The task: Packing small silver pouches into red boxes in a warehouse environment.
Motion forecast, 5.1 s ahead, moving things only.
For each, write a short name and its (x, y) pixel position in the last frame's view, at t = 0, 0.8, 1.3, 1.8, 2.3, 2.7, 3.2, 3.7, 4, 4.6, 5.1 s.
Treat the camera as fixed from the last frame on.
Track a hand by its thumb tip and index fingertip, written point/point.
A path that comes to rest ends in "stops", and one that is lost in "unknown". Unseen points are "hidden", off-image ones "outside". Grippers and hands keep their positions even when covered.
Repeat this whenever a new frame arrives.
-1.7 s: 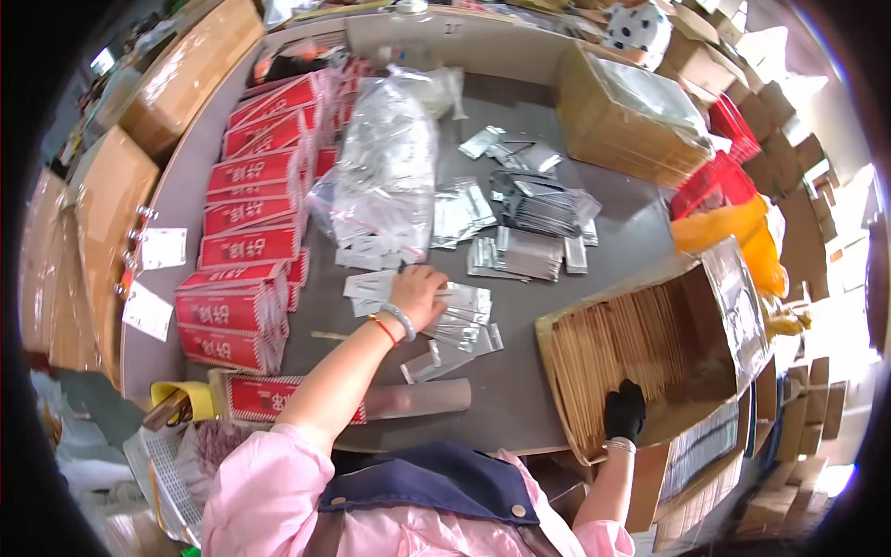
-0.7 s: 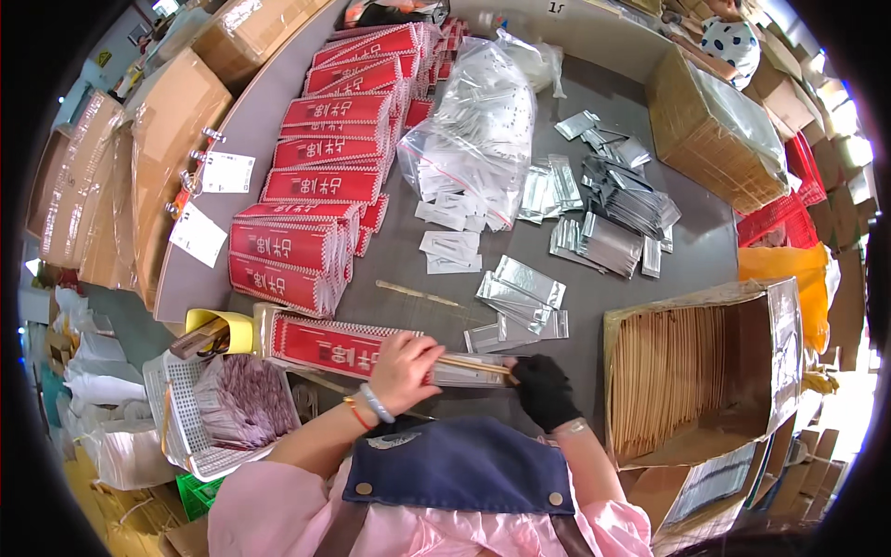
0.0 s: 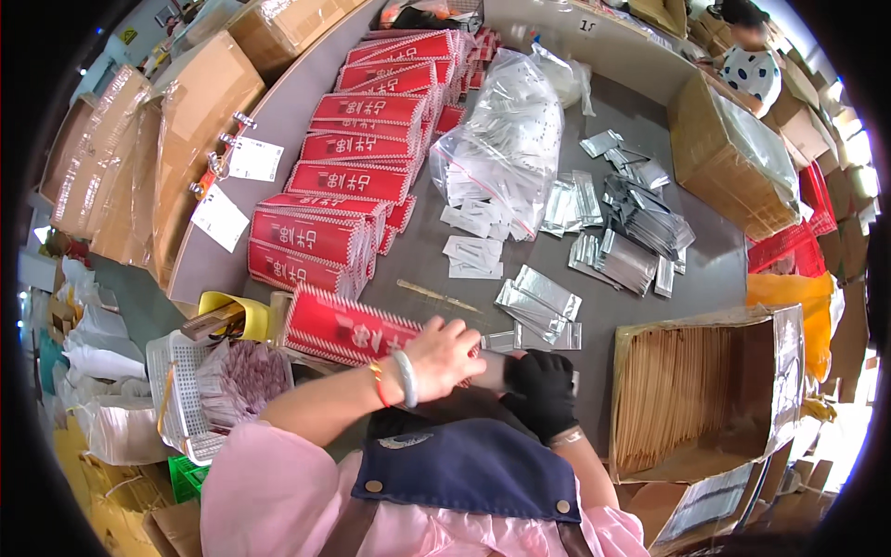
flat metal guide blade: (498, 370) (496, 378) (488, 377) (488, 377) (488, 377) (488, 377) (494, 367) (530, 364) (514, 377) (497, 367) (497, 367)
red paper sleeve: (365, 334) (302, 234) (302, 234) (302, 234) (302, 234) (302, 234) (302, 234) hidden hidden hidden hidden
red paper sleeve: hidden (349, 338) (379, 335) (379, 335) (379, 335) (363, 341) (372, 346) (298, 231) stops
pair of wooden chopsticks: hidden hidden hidden hidden (691, 377) (486, 377) hidden hidden hidden hidden hidden
silver pouch: hidden hidden hidden (540, 290) (507, 357) (475, 378) hidden hidden hidden hidden hidden
left hand: (458, 367)/(463, 364) (441, 364)/(414, 311) (464, 264)/(466, 249) (527, 299)/(532, 278) (494, 355)/(494, 338) (439, 390)/(449, 350) (471, 373)/(482, 357) (412, 320)/(404, 281) (442, 367)/(414, 312) (462, 269)/(460, 246) (524, 299)/(524, 284)
right hand: (503, 397)/(518, 360) (493, 400)/(507, 362) (618, 384)/(633, 370) (660, 421)/(670, 417) (670, 422)/(674, 415) (539, 393)/(534, 380) (486, 387)/(504, 346) (531, 390)/(552, 357) (512, 401)/(529, 364) (582, 378)/(601, 359) (657, 424)/(665, 420)

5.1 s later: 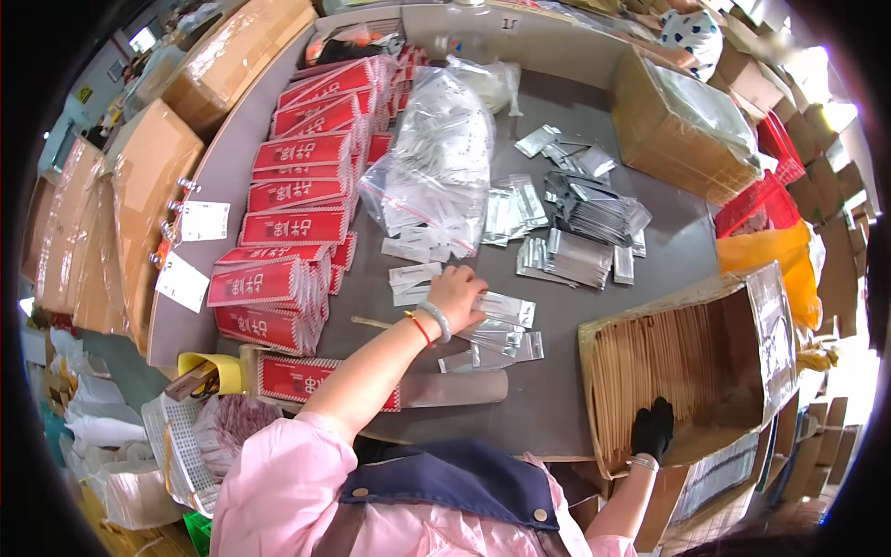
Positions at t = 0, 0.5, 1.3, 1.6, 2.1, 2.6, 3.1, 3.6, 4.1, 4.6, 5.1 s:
flat metal guide blade: (452, 389) (452, 389) (452, 389) (457, 393) (480, 387) (432, 392) (452, 393) (452, 393) (452, 393) (452, 393) (490, 378)
red paper sleeve: (309, 382) (309, 382) (337, 385) (323, 379) (265, 245) stops
red paper sleeve: hidden hidden hidden hidden (325, 379) (326, 380) (312, 382) (312, 382) (329, 382) (337, 384) (248, 285)
pair of wooden chopsticks: hidden (639, 356) (457, 384) hidden hidden hidden hidden hidden hidden hidden hidden
silver pouch: (501, 308) (476, 353) (450, 394) hidden hidden hidden hidden hidden hidden hidden hidden
silver pouch: hidden hidden hidden hidden hidden hidden (486, 321) (486, 331) (440, 397) hidden hidden
small white packet: hidden hidden hidden hidden hidden (421, 295) (450, 293) (476, 330) hidden hidden hidden
left hand: (480, 313)/(476, 298) (459, 358)/(451, 340) (434, 406)/(438, 368) (422, 398)/(428, 394) (406, 390)/(374, 343) (409, 371)/(386, 325) (435, 304)/(428, 299) (463, 339)/(458, 327) (412, 414)/(412, 375) (438, 400)/(448, 371) (363, 350)/(351, 318)
right hand: (644, 410)/(652, 404) (645, 405)/(646, 398) (474, 392)/(474, 380) (476, 414)/(481, 374) (484, 411)/(498, 376) (434, 408)/(442, 371) (650, 406)/(662, 398) (655, 410)/(661, 404) (501, 400)/(491, 386) (449, 405)/(459, 373) (493, 404)/(511, 369)

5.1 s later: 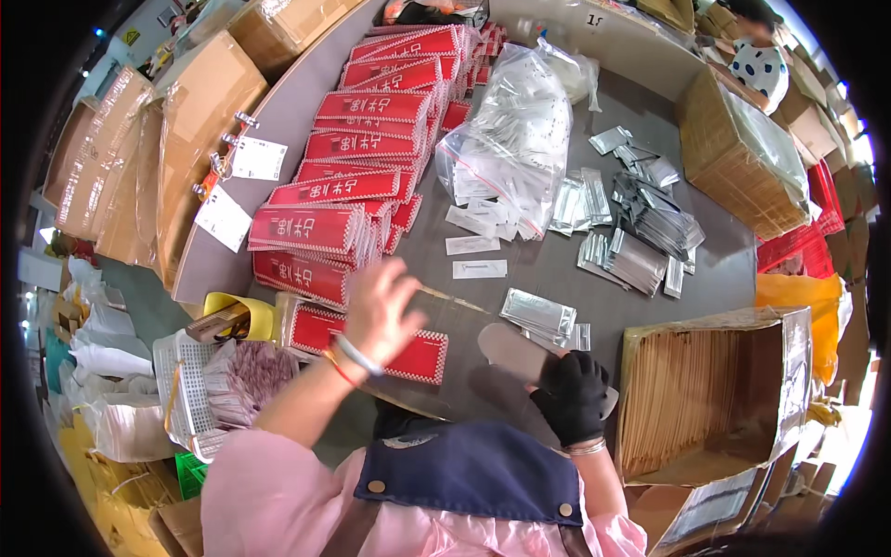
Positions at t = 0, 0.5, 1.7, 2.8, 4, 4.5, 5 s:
flat metal guide blade: (536, 365) (489, 376) (507, 373) (507, 373) (516, 379) (494, 375) (494, 375)
red paper sleeve: (397, 348) (362, 342) (352, 338) (375, 347) (331, 186) stops
red paper sleeve: hidden hidden hidden hidden (356, 341) (402, 353) (402, 353)
silver pouch: hidden (536, 311) (542, 311) (494, 374) hidden hidden hidden
small white packet: (479, 269) (479, 269) (531, 302) hidden hidden hidden hidden
left hand: (412, 315)/(408, 280) (445, 366)/(419, 312) (520, 313)/(522, 294) (463, 388)/(477, 347) (446, 364)/(419, 310) (459, 253)/(451, 236) (456, 267)/(447, 247)
right hand: (532, 391)/(558, 360) (482, 399)/(500, 363) (674, 425)/(678, 428) (543, 376)/(546, 366) (505, 401)/(525, 366) (617, 389)/(636, 374) (660, 424)/(668, 421)

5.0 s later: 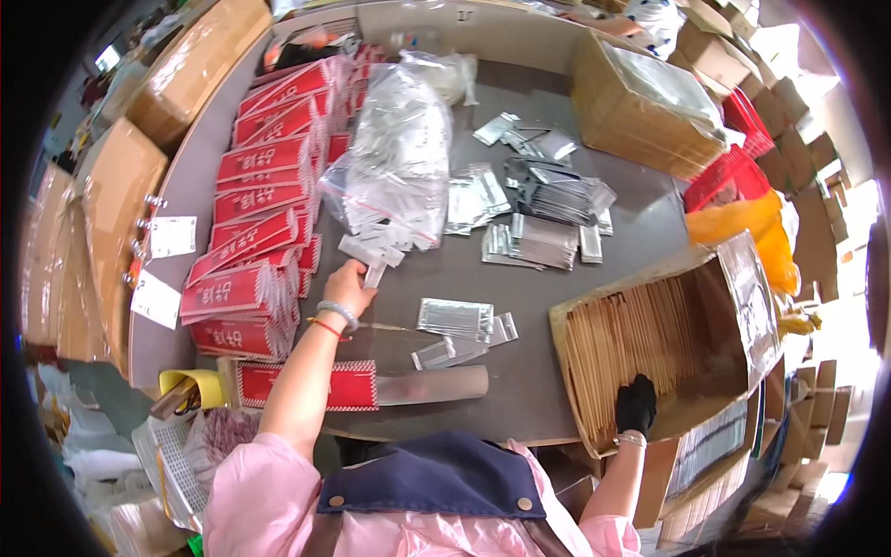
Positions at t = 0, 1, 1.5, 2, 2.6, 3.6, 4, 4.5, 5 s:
flat metal guide blade: (432, 386) (432, 386) (432, 386) (438, 383) (459, 383) (431, 388) stops
red paper sleeve: (334, 386) (334, 386) (309, 387) (297, 381) (231, 252) stops
red paper sleeve: hidden hidden hidden hidden (257, 384) (274, 391) stops
pair of wooden chopsticks: hidden (474, 340) (438, 376) hidden hidden hidden hidden hidden hidden
pair of wooden chopsticks: hidden hidden hidden hidden hidden hidden hidden (632, 339) (427, 385)
silver pouch: (457, 316) (441, 368) (431, 387) hidden hidden hidden hidden hidden hidden
silver pouch: hidden hidden (457, 318) (457, 318) (457, 318) (457, 318) (457, 318) (462, 326) (425, 389)
bunch of white packets: hidden hidden (370, 255) (370, 255) (370, 255) (385, 255) (401, 292) (394, 281) (394, 281)
left hand: (375, 292)/(362, 276) (424, 379)/(421, 360) (410, 408)/(407, 363) (399, 388)/(402, 383) (387, 387)/(349, 343) (383, 271)/(382, 245) (397, 305)/(394, 301) (450, 344)/(447, 331) (402, 414)/(398, 369)
right hand: (624, 387)/(632, 382) (520, 376)/(516, 361) (476, 383)/(468, 371) (452, 403)/(458, 366) (457, 407)/(464, 369) (535, 366)/(549, 341) (625, 387)/(635, 378) (637, 379)/(642, 372) (475, 390)/(466, 379)

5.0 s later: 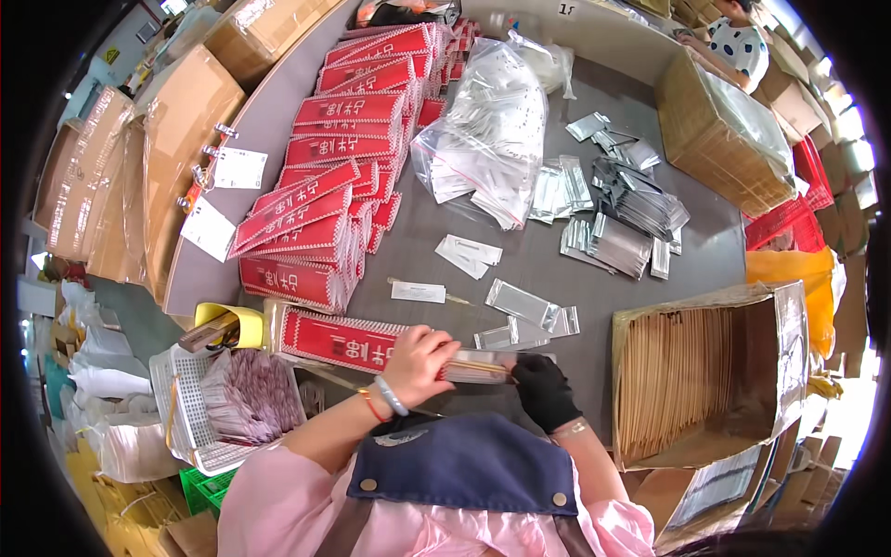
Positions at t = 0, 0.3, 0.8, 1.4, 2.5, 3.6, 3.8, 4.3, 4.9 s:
flat metal guide blade: (484, 370) (484, 370) (522, 355) (531, 360) (516, 349) (488, 370) stops
red paper sleeve: (355, 345) (360, 347) (272, 288) (317, 143) hidden hidden hidden hidden hidden
red paper sleeve: hidden hidden (370, 348) (370, 348) (347, 345) (355, 343) (355, 343) (355, 343) (361, 348)
stack of red sleeves: (298, 258) (298, 258) (298, 258) (333, 177) (326, 209) stops
pair of wooden chopsticks: hidden hidden hidden hidden hidden hidden hidden (681, 370) (497, 362)
silver pouch: (522, 304) (522, 304) (522, 304) (522, 304) (522, 304) (522, 304) (522, 304) (503, 351) (478, 370)
small white packet: (418, 291) (418, 291) (418, 291) (418, 291) (418, 291) (422, 291) (497, 301) hidden hidden
left hand: (446, 390)/(453, 344) (460, 379)/(471, 341) (381, 318)/(390, 298) (378, 223)/(343, 156) (417, 390)/(443, 351) (420, 296)/(414, 288) (485, 309)/(480, 299) (483, 359)/(482, 339) (454, 384)/(463, 343)
right hand: (522, 379)/(515, 367) (487, 376)/(496, 357) (527, 386)/(544, 358) (527, 381)/(552, 360) (514, 373)/(532, 350) (640, 385)/(655, 377) (659, 410)/(668, 408) (673, 414)/(679, 406) (530, 376)/(531, 357)

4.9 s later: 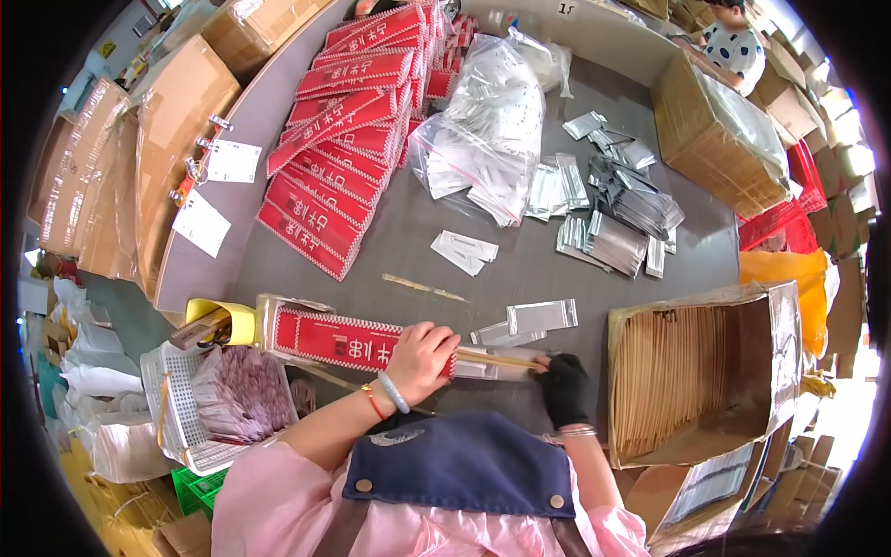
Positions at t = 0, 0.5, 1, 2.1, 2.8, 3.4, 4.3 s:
flat metal guide blade: (496, 366) (527, 356) (510, 370) (488, 370) (488, 370) (488, 362) (484, 372)
red paper sleeve: (358, 344) (345, 299) (302, 246) (302, 246) (302, 246) (302, 246) hidden
red paper sleeve: hidden (326, 341) (348, 340) (351, 342) (352, 342) (361, 343) (303, 231)
silver pouch: (542, 316) (542, 316) (542, 316) (549, 314) (472, 368) hidden hidden
left hand: (451, 381)/(461, 339) (420, 336)/(429, 329) (434, 360)/(406, 305) (527, 324)/(526, 310) (433, 389)/(441, 345) (460, 367)/(476, 354) (431, 362)/(403, 306)
right hand: (527, 374)/(529, 355) (522, 384)/(544, 349) (503, 392)/(521, 355) (653, 411)/(663, 404) (544, 382)/(536, 368) (492, 381)/(507, 346) (474, 394)/(489, 357)

